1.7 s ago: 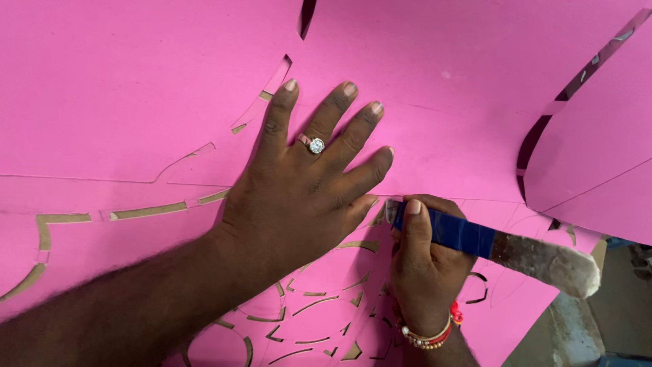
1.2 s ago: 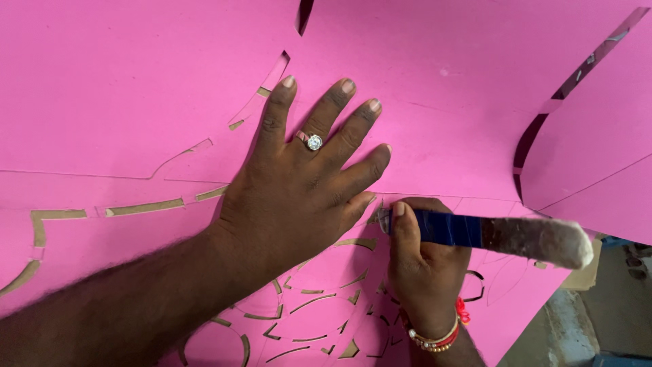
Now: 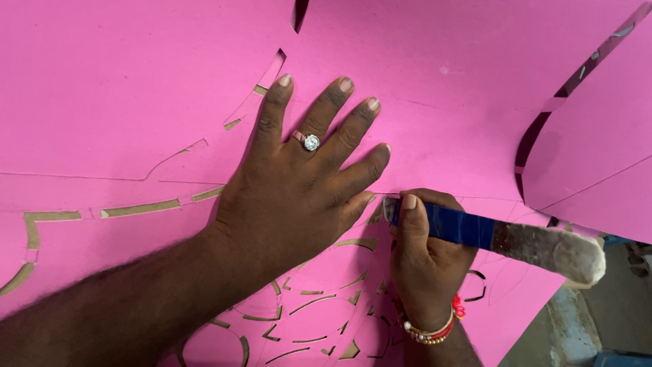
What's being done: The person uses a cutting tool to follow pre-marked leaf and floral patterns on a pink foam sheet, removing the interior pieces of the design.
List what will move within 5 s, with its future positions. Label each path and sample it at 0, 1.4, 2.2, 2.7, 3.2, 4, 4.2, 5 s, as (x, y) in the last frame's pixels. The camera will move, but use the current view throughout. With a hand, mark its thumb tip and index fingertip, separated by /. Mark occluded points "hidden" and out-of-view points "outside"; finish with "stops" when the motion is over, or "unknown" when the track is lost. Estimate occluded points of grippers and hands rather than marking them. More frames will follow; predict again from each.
metal cutting knife with blue tape grip: (490, 236) (484, 257) (486, 347) hidden hidden outside (425, 332) (421, 303)
left hand: (367, 205)/(376, 146) (374, 211)/(378, 146) (384, 233)/(390, 150) (377, 223)/(389, 155) (356, 236)/(389, 169) (322, 221)/(349, 154) (328, 219)/(357, 153) (320, 209)/(348, 147)
right hand: (412, 196)/(403, 200) (406, 224)/(400, 225) (493, 307)/(494, 303) unknown

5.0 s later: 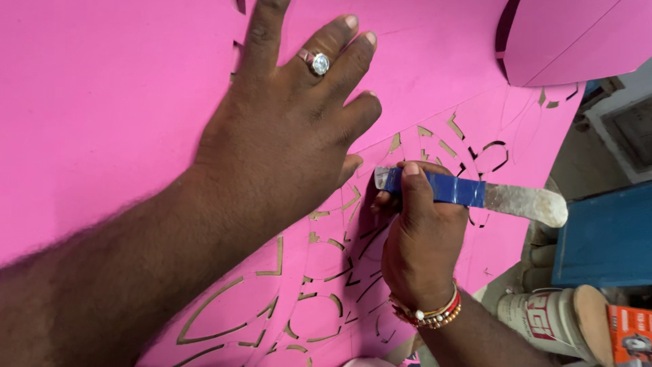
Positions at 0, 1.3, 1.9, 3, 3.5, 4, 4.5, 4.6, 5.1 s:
metal cutting knife with blue tape grip: (472, 194) (457, 202) (453, 204) (472, 197) (470, 192) (461, 200) (451, 206) (453, 206) (469, 196)
left hand: (348, 160)/(346, 90) (308, 144)/(317, 94) (312, 147)/(322, 93) (340, 159)/(346, 86) (311, 151)/(318, 97) (297, 159)/(306, 108) (326, 149)/(328, 90) (322, 149)/(324, 94) (348, 154)/(347, 86)
right hand: (413, 169)/(403, 168) (396, 170)/(385, 172) (392, 172)/(382, 176) (412, 164)/(402, 167) (404, 165)/(395, 166) (393, 172)/(383, 173) (386, 180)/(375, 177) (388, 180)/(375, 176) (411, 168)/(398, 167)

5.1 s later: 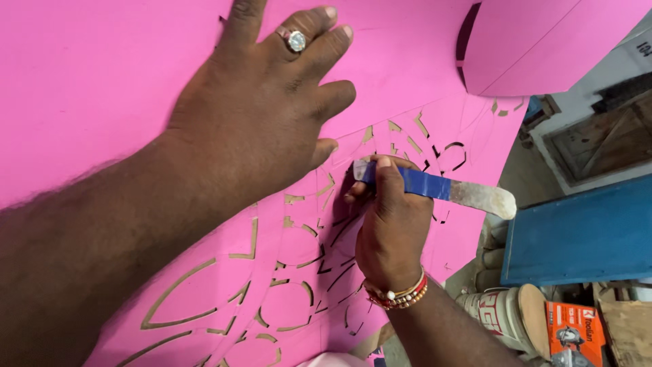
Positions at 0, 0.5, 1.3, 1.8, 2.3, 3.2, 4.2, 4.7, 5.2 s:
metal cutting knife with blue tape grip: (436, 187) (438, 179) (435, 181) (434, 177) (441, 172) (454, 142) (465, 189) (527, 169) (548, 177)
pink foam sheet with long dashed slots: (392, 36) (392, 36) (392, 36) (392, 36) (392, 36) (392, 36) outside outside outside
left hand: (330, 143)/(331, 78) (325, 147)/(324, 80) (319, 145)/(325, 78) (320, 147)/(327, 77) (321, 146)/(329, 75) (328, 148)/(323, 84) (325, 122)/(341, 74) (335, 170)/(355, 66) (303, 57)/(353, 10)
right hand: (385, 160)/(374, 159) (382, 155)/(371, 158) (384, 154)/(374, 154) (378, 155)/(365, 157) (389, 155)/(376, 153) (370, 152)/(366, 146) (410, 185)/(408, 156) (514, 143)/(476, 116) (512, 151)/(482, 113)

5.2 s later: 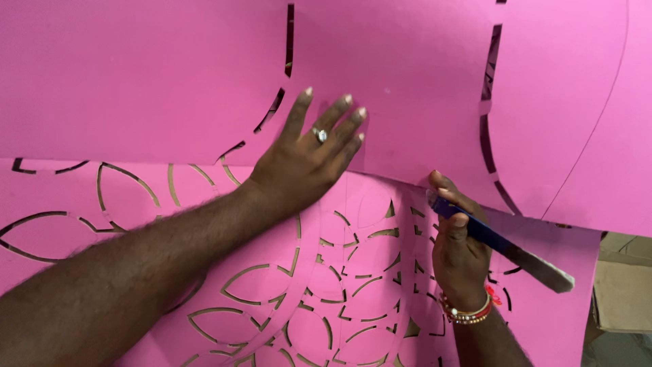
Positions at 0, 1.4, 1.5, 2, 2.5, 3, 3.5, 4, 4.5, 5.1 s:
metal cutting knife with blue tape grip: (500, 244) (452, 266) (448, 244) (406, 186) (395, 189) (386, 188) (409, 175) (398, 177) (401, 170) (421, 212)
pink foam sheet with long dashed slots: (346, 66) (411, 129) stops
left hand: (328, 151)/(357, 131) (344, 173)/(357, 130) (344, 175)/(357, 131) (340, 184)/(350, 131) (343, 183)/(346, 127) (344, 181)/(352, 128) (342, 182)/(348, 127) (345, 183)/(353, 127) (344, 182)/(353, 127) (339, 185)/(347, 132)
right hand: (460, 217)/(444, 190) (411, 263)/(407, 254) (407, 249)/(400, 242) (362, 196)/(368, 196) (352, 203)/(360, 198) (356, 209)/(351, 188) (367, 193)/(370, 188) (354, 192)/(360, 188) (360, 197)/(364, 193) (381, 207)/(379, 212)

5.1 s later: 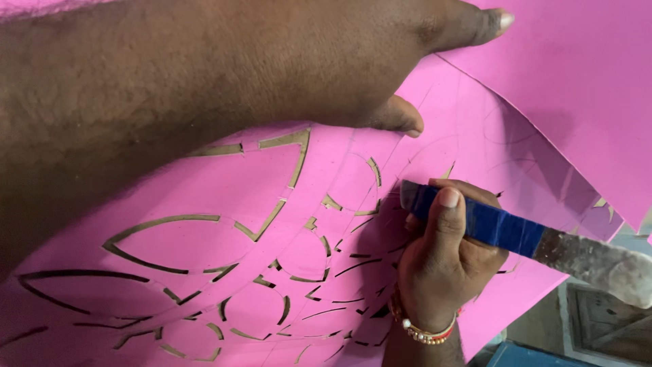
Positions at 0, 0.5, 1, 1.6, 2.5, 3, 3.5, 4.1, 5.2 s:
metal cutting knife with blue tape grip: (530, 239) (534, 225) (522, 225) (530, 230) (533, 225) (526, 210) (513, 239) (526, 226) (528, 213)
right hand: (455, 194)/(437, 193) (446, 177)/(429, 186) (422, 183)/(415, 196) (439, 181)/(428, 186) (441, 176)/(425, 187) (419, 172)/(413, 189) (404, 192)/(404, 198) (428, 175)/(420, 183) (411, 181)/(405, 189)

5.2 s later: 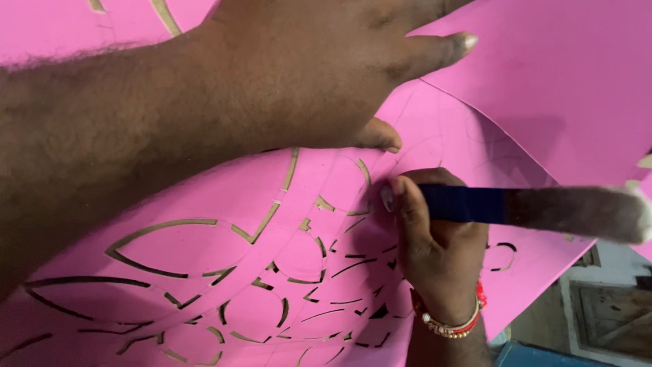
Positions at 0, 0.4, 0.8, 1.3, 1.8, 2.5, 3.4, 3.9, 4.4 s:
metal cutting knife with blue tape grip: (511, 207) (517, 227) (503, 216) (522, 239) (565, 241) (556, 246) (553, 247) (565, 252) (501, 248)
left hand: (377, 154)/(451, 38) (382, 170)/(462, 52) (383, 167)/(403, 129) (385, 182)/(378, 183) (384, 184)/(372, 187) (380, 220)/(392, 211) (382, 225)/(395, 214) (405, 212)/(415, 194) (395, 172)/(431, 122)
right hand: (401, 182)/(396, 191) (418, 192)/(409, 193) (410, 183)/(400, 187) (435, 207)/(422, 200) (500, 183)/(490, 169) (487, 193)/(480, 177) (486, 196)/(482, 178) (504, 201)/(495, 179) (434, 201)/(425, 194)

